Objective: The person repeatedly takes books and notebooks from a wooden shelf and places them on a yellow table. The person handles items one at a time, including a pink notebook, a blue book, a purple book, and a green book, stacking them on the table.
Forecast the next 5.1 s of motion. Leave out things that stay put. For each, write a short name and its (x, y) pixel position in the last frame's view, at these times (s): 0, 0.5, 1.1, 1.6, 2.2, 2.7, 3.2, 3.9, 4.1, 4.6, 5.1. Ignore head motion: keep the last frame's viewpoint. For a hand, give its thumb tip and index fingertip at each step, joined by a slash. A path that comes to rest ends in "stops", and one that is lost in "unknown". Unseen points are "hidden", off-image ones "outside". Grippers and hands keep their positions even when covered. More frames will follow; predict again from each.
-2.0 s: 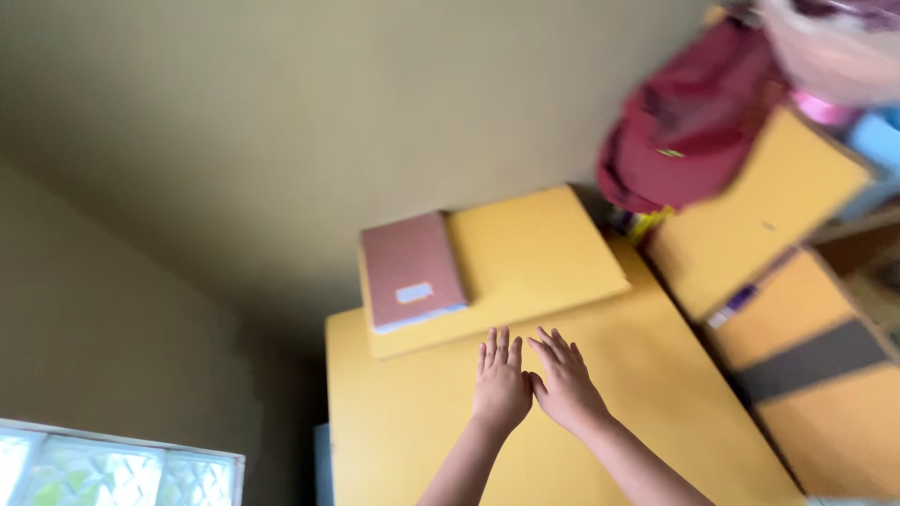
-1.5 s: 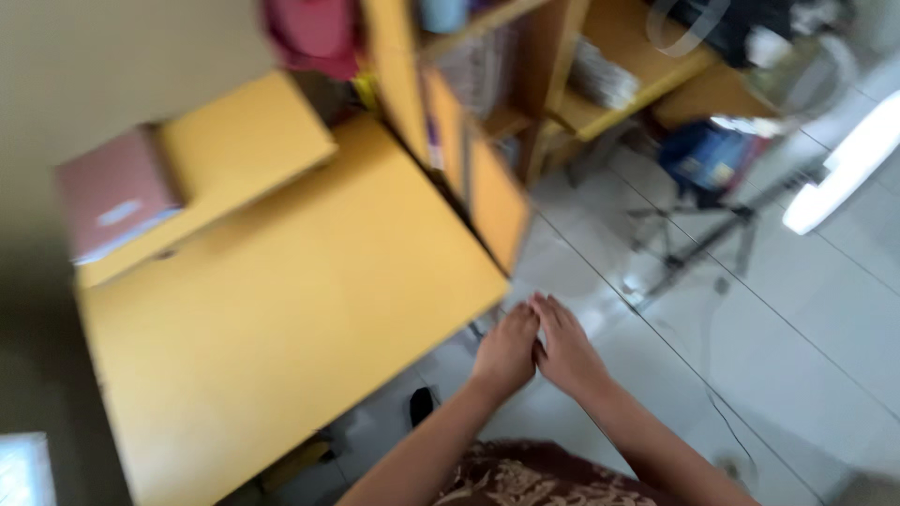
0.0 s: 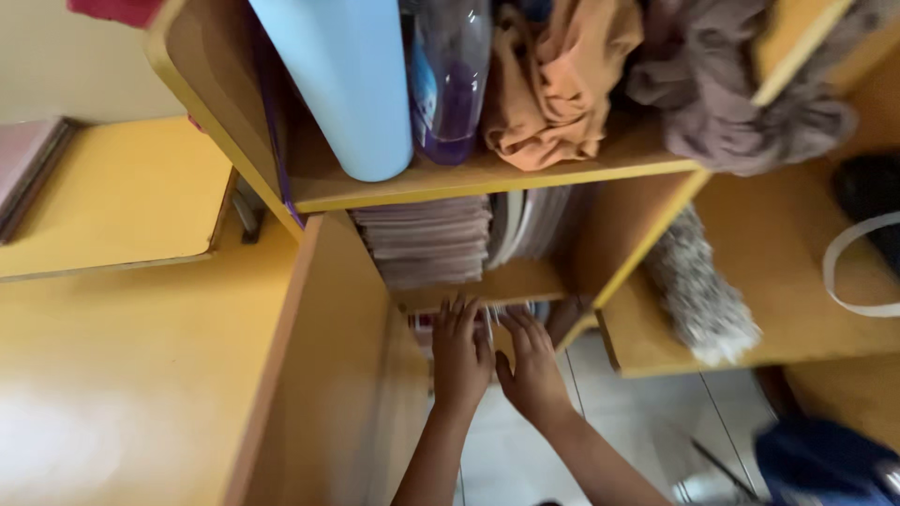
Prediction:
pinkish-brown covered notebook: hidden (421, 162) (447, 204) (466, 271) (473, 306) (495, 334) outside outside outside outside outside
left hand: (481, 324)/(477, 292) (450, 263)/(442, 244) (453, 276)/(453, 257) (452, 269)/(398, 250) (439, 296)/(436, 286) (463, 335)/(457, 333) outside outside outside outside outside
right hand: (500, 356)/(503, 316) (480, 295)/(487, 271) (497, 231)/(488, 214) (521, 306)/(519, 306) (519, 304)/(522, 272) (531, 345)/(546, 315) outside outside outside outside outside

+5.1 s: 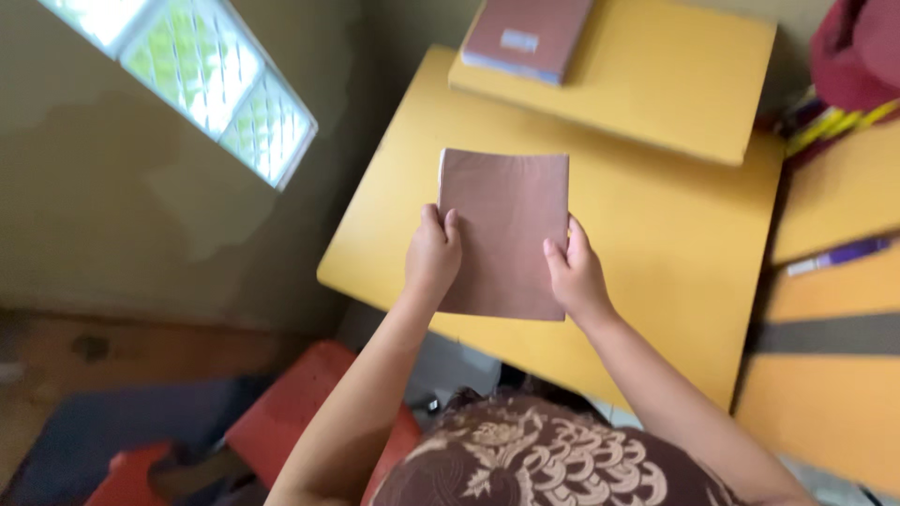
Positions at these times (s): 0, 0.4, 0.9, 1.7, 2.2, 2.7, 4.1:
pinkish-brown covered notebook: (503, 235) (503, 63) (518, 1) outside outside stops
left hand: (452, 215)/(440, 216) (465, 43)/(450, 35) outside outside (539, 152)/(561, 114) outside (812, 305)/(820, 275)
right hand: (549, 242)/(562, 214) (531, 76)/(555, 40) (536, 13)/outside outside (545, 144)/(571, 114) outside (824, 318)/(843, 289)

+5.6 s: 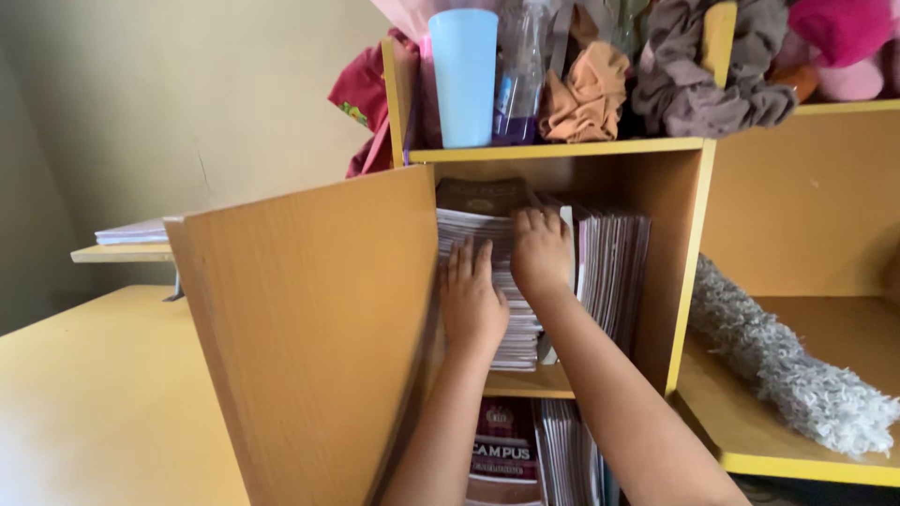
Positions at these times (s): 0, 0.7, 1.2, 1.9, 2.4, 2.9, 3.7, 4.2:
purple plaid Campus notebook: (482, 197) (527, 248) (518, 368) (530, 404) outside hidden outside outside
left hand: (494, 290)/(486, 243) (486, 284)/(461, 284) (480, 383)/(482, 359) (503, 421)/(485, 431) outside unknown
right hand: (525, 242)/(520, 213) (572, 318)/(570, 314) (574, 386)/(584, 347) (593, 448)/(610, 411) unknown

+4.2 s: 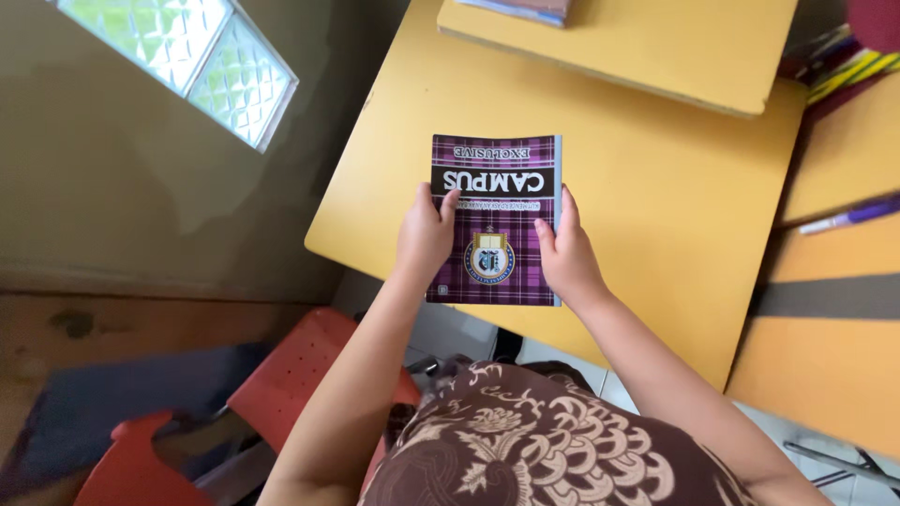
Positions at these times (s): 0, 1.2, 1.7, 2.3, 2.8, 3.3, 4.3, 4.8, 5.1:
purple plaid Campus notebook: (495, 219) outside outside outside stops
left hand: (453, 193)/(437, 203) outside outside (527, 130)/(553, 96) outside outside (864, 278)/(873, 243) (865, 251)/(886, 230) (863, 249)/(894, 235)
right hand: (540, 221)/(561, 185) outside outside (540, 162)/(576, 133) outside outside (883, 293)/outside (857, 264)/outside (878, 271)/outside

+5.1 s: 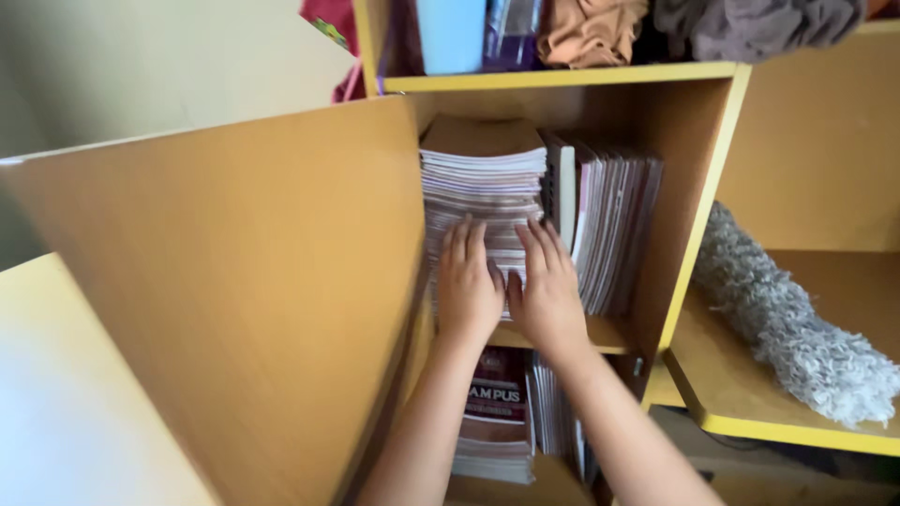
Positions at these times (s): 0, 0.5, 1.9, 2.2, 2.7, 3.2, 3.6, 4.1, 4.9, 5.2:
glossy pinkish-brown covered notebook: (482, 138) (487, 133) (523, 357) (539, 407) outside hidden hidden outside outside (83, 185)
left hand: (488, 262)/(480, 222) (481, 222)/(469, 181) (483, 362)/(481, 356) (499, 401)/(491, 408) (451, 494)/outside unknown
right hand: (515, 274)/(525, 227) (537, 170)/(530, 150) (572, 373)/(572, 355) (585, 427)/(596, 412) outside unknown

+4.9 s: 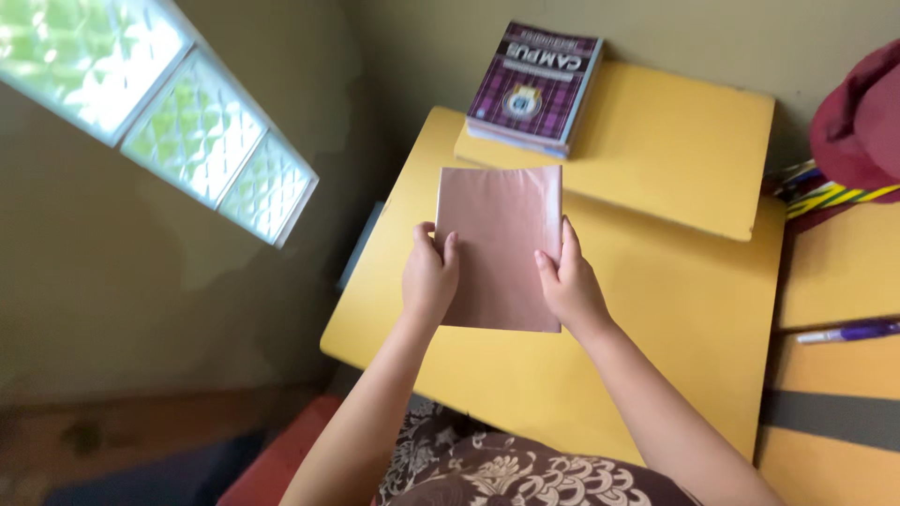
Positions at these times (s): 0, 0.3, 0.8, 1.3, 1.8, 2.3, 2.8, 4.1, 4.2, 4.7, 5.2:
glossy pinkish-brown covered notebook: (499, 249) (501, 129) (523, 75) (513, 78) (531, 77) (531, 77) (531, 77) (531, 77) (531, 77) (531, 77) hidden
left hand: (453, 235)/(434, 228) (466, 109)/(451, 98) (491, 69)/(484, 44) (483, 76)/(474, 50) (513, 166)/(523, 131) (631, 464)/(664, 433) outside outside outside (892, 371)/outside (889, 388)/outside
right hand: (540, 252)/(565, 215) (534, 144)/(571, 111) (551, 86)/(576, 63) (543, 90)/(567, 73) (561, 203)/(583, 185) (646, 486)/(675, 460) outside outside outside (872, 392)/outside outside

